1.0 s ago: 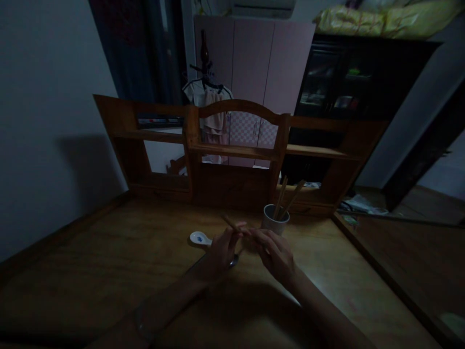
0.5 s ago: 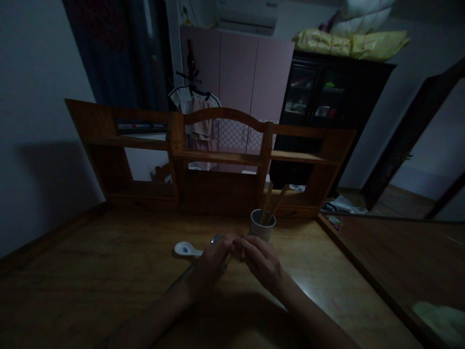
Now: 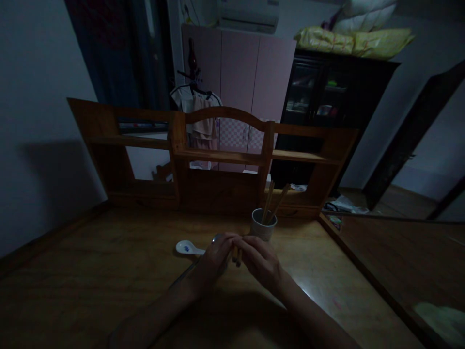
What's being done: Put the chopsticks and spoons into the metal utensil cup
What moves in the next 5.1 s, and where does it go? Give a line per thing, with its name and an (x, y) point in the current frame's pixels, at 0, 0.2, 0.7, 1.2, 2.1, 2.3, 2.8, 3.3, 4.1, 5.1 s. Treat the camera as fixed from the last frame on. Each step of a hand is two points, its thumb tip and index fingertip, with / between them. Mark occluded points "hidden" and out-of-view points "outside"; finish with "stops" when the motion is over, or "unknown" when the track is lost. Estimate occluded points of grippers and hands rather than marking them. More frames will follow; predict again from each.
light wooden chopsticks: (237, 254) (242, 242) (256, 226) (250, 228) (254, 241) (254, 242) (253, 240) (256, 226) (248, 228) (250, 231)
left hand: (232, 252)/(243, 242) (233, 249)/(245, 239) (246, 257)/(248, 257) (247, 264)/(247, 267) (250, 272)/(251, 275) (250, 272)/(247, 275) (250, 273)/(245, 272) (246, 259)/(247, 256) (248, 261)/(247, 262) (247, 260)/(247, 262)
right hand: (244, 253)/(235, 241) (247, 245)/(241, 239) (257, 223)/(258, 225) (251, 225)/(251, 226) (257, 221)/(255, 223) (259, 220)/(255, 223) (258, 220)/(253, 221) (258, 223)/(253, 222) (288, 192)/(288, 192) (280, 209)/(274, 203)

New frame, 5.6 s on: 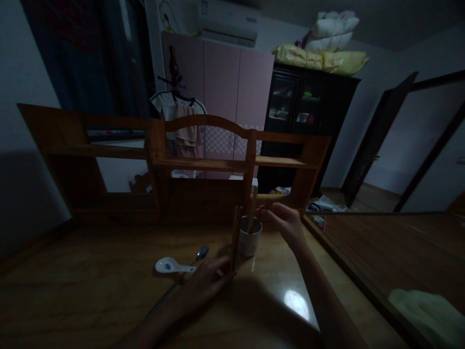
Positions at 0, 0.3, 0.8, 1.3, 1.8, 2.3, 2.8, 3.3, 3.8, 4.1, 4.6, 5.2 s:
light wooden chopsticks: (235, 240) (237, 242) (239, 243) (238, 242) (236, 239) (235, 237) (240, 233) (233, 240) (232, 242) (232, 245) (231, 244) (207, 221)
dark wooden chopstick: (260, 215) (259, 211) (259, 210) (259, 209) (262, 209) (261, 210) (261, 210) (261, 210) (261, 210) (261, 210) (261, 210) (245, 259)
left hand: (233, 274)/(234, 273) (232, 275)/(235, 271) (233, 275)/(234, 274) (233, 276)/(233, 277) (232, 275)/(234, 272) (232, 276)/(235, 276) (233, 281)/(236, 281) (233, 281)/(235, 284) (233, 278)/(236, 276) (234, 272)/(236, 270) (233, 270)/(235, 271) (219, 248)/(222, 252)
right hand: (266, 211)/(262, 210) (266, 200)/(263, 199) (264, 198)/(263, 201) (261, 199)/(259, 201) (268, 197)/(270, 192) (234, 251)/(229, 245) (241, 245)/(234, 232) (234, 254)/(233, 258) (234, 254)/(235, 260) (232, 256)/(232, 258) (262, 203)/(265, 209) (248, 210)/(251, 219)

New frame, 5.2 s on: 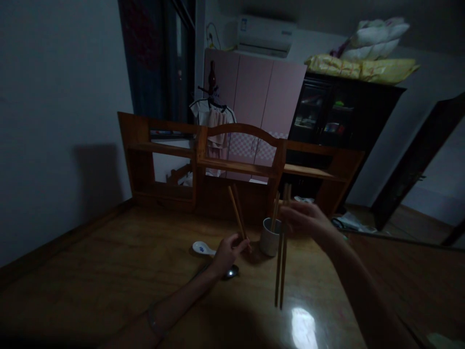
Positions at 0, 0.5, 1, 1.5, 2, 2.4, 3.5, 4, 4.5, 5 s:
light wooden chopsticks: (239, 215) (230, 210) (243, 219) (238, 229) (240, 238) (240, 238) (240, 239) (257, 253) (271, 234) (260, 238)
dark wooden chopstick: (280, 247) (241, 282) (246, 280) stops
left hand: (249, 240)/(250, 244) (240, 233)/(239, 238) (248, 242)/(246, 246) (245, 244)/(241, 239) (242, 246)/(239, 243) (245, 251)/(243, 246) (247, 236)/(251, 243) (251, 239)/(253, 241) (258, 255)/(260, 254) (257, 256)/(260, 255)
right hand: (282, 210)/(282, 219) (249, 237)/(251, 247) (253, 238)/(251, 239) (248, 248)/(246, 242) (251, 240)/(250, 228) (257, 237)/(255, 232) (245, 251)/(248, 256) (275, 219)/(269, 220) (280, 223)/(278, 214) (263, 235)/(260, 231)

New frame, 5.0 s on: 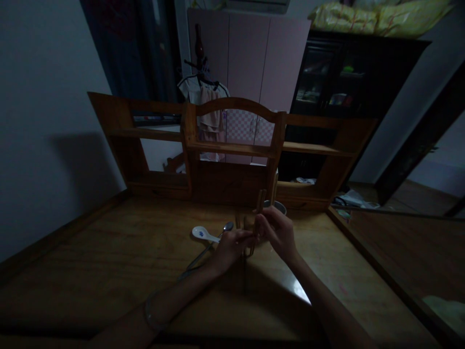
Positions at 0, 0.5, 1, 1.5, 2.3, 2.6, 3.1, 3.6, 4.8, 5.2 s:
light wooden chopsticks: (257, 221) (259, 221) (260, 222) (259, 225) (266, 226) (265, 233) (265, 238) (265, 239) (269, 227) (263, 225)
left hand: (256, 239)/(258, 238) (258, 243)/(260, 241) (258, 244)/(258, 247) (258, 242)/(261, 243) (263, 249)/(264, 253) (263, 251)/(267, 262) (263, 254)/(268, 262) (265, 258)/(266, 264) (271, 271)/(272, 271) (261, 245)/(262, 244)
right hand: (260, 218)/(257, 214) (261, 218)/(258, 215) (264, 215)/(258, 218) (261, 230)/(254, 227) (273, 211)/(271, 210) (274, 207)/(271, 209) (271, 208)/(268, 209) (273, 207)/(266, 206) (269, 209)/(269, 214) (266, 216)/(265, 215)

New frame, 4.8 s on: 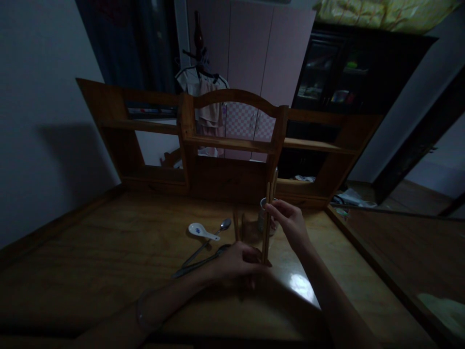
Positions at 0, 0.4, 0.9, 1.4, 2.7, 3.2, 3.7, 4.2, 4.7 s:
light wooden chopsticks: (267, 225) (262, 223) (261, 222) (262, 222) (292, 183) (286, 186) (289, 161) (246, 226) (248, 237)
left hand: (269, 270)/(270, 269) (259, 243)/(260, 242) (259, 242)/(261, 247) (260, 243)/(260, 248) (257, 247)/(257, 250) (257, 250)/(258, 251) (251, 234)/(253, 229) (244, 229)/(251, 220) (245, 233)/(253, 223)
right hand: (268, 206)/(268, 212) (265, 214)/(264, 212) (262, 216)/(258, 210) (264, 215)/(262, 217) (300, 168)/(299, 175) (289, 174)/(291, 183) (297, 149)/(293, 151) (254, 241)/(239, 231) (256, 257)/(236, 241)

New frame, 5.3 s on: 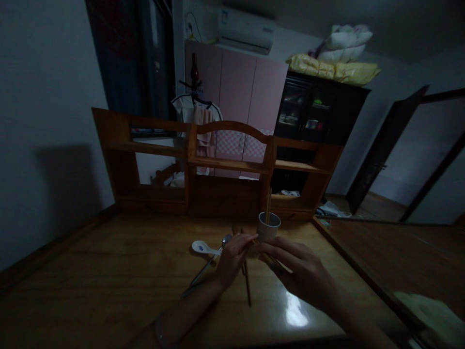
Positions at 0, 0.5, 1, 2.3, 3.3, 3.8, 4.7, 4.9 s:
light wooden chopsticks: (263, 252) (271, 240) (271, 253) (278, 262) (280, 258) (280, 259) (284, 257) (284, 257)
dark wooden chopstick: (246, 269) (246, 269) (246, 269) (246, 269) (254, 264) stops
dark wooden chopstick: (242, 266) (242, 266) (242, 266) (241, 266) (247, 267) (245, 266) (248, 238) (252, 237)
left hand: (253, 244)/(259, 236) (261, 258)/(269, 254) (268, 279)/(266, 278) (242, 251)/(244, 244) (252, 255)/(252, 246) (249, 259)/(249, 254) (250, 233)/(254, 235) (254, 239)/(256, 237)
right hand: (271, 260)/(255, 248) (274, 239)/(273, 243) (276, 232)/(275, 237) (283, 258)/(280, 259) (283, 256)/(280, 259) (285, 257)/(280, 257) (289, 254)/(286, 256) (287, 255)/(284, 256)

